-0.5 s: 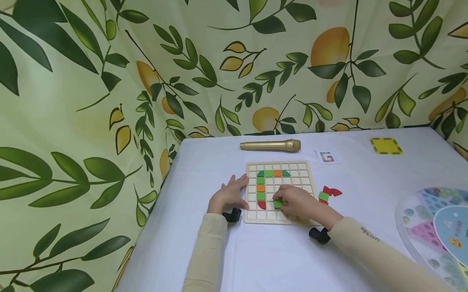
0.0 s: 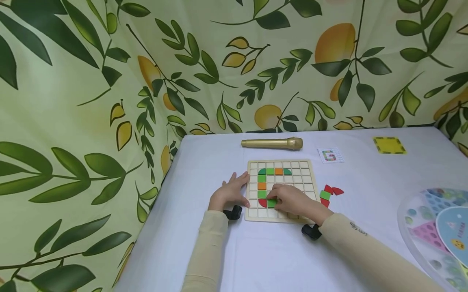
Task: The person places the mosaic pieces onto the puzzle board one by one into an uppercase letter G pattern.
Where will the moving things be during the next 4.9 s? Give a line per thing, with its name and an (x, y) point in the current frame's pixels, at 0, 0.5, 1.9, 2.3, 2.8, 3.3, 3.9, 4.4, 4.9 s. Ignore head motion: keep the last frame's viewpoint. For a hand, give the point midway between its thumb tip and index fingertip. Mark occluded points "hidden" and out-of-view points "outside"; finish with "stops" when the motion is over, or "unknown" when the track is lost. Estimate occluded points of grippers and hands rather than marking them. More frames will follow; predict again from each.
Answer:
orange square tile: hidden hidden (307, 204) (284, 203) stops
right hand: (273, 207) (281, 202) (310, 207) (286, 207) (284, 206) (312, 190) (337, 193) (339, 197) (340, 196)

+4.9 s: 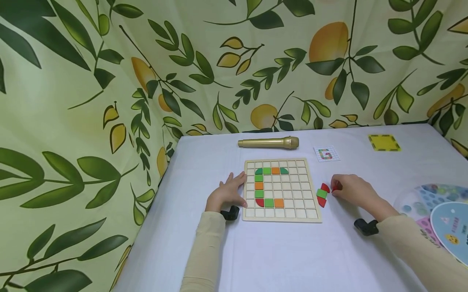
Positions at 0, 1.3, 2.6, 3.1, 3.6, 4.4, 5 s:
red quarter-circle tile: (335, 187) (336, 186) (289, 200) stops
green square tile: (322, 193) (322, 193) (322, 193) (322, 193) (320, 193) (310, 191) (286, 192)
right hand: (336, 195) (337, 193) (293, 200) (293, 203) (324, 194) (315, 195) (291, 195)

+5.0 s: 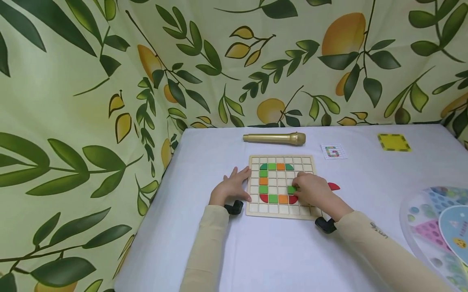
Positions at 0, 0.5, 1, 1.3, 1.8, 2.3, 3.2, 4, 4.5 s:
red quarter-circle tile: (333, 187) (333, 187) (333, 187) (334, 186) (317, 178) (292, 180) stops
red quarter-circle tile: (329, 204) (329, 204) (329, 204) (329, 204) (329, 204) (329, 204) (329, 204) (330, 202) (310, 184)
right hand: (297, 193) (310, 188) (340, 189) (336, 189) (317, 183) (293, 183) (325, 189) (332, 208) (311, 188)

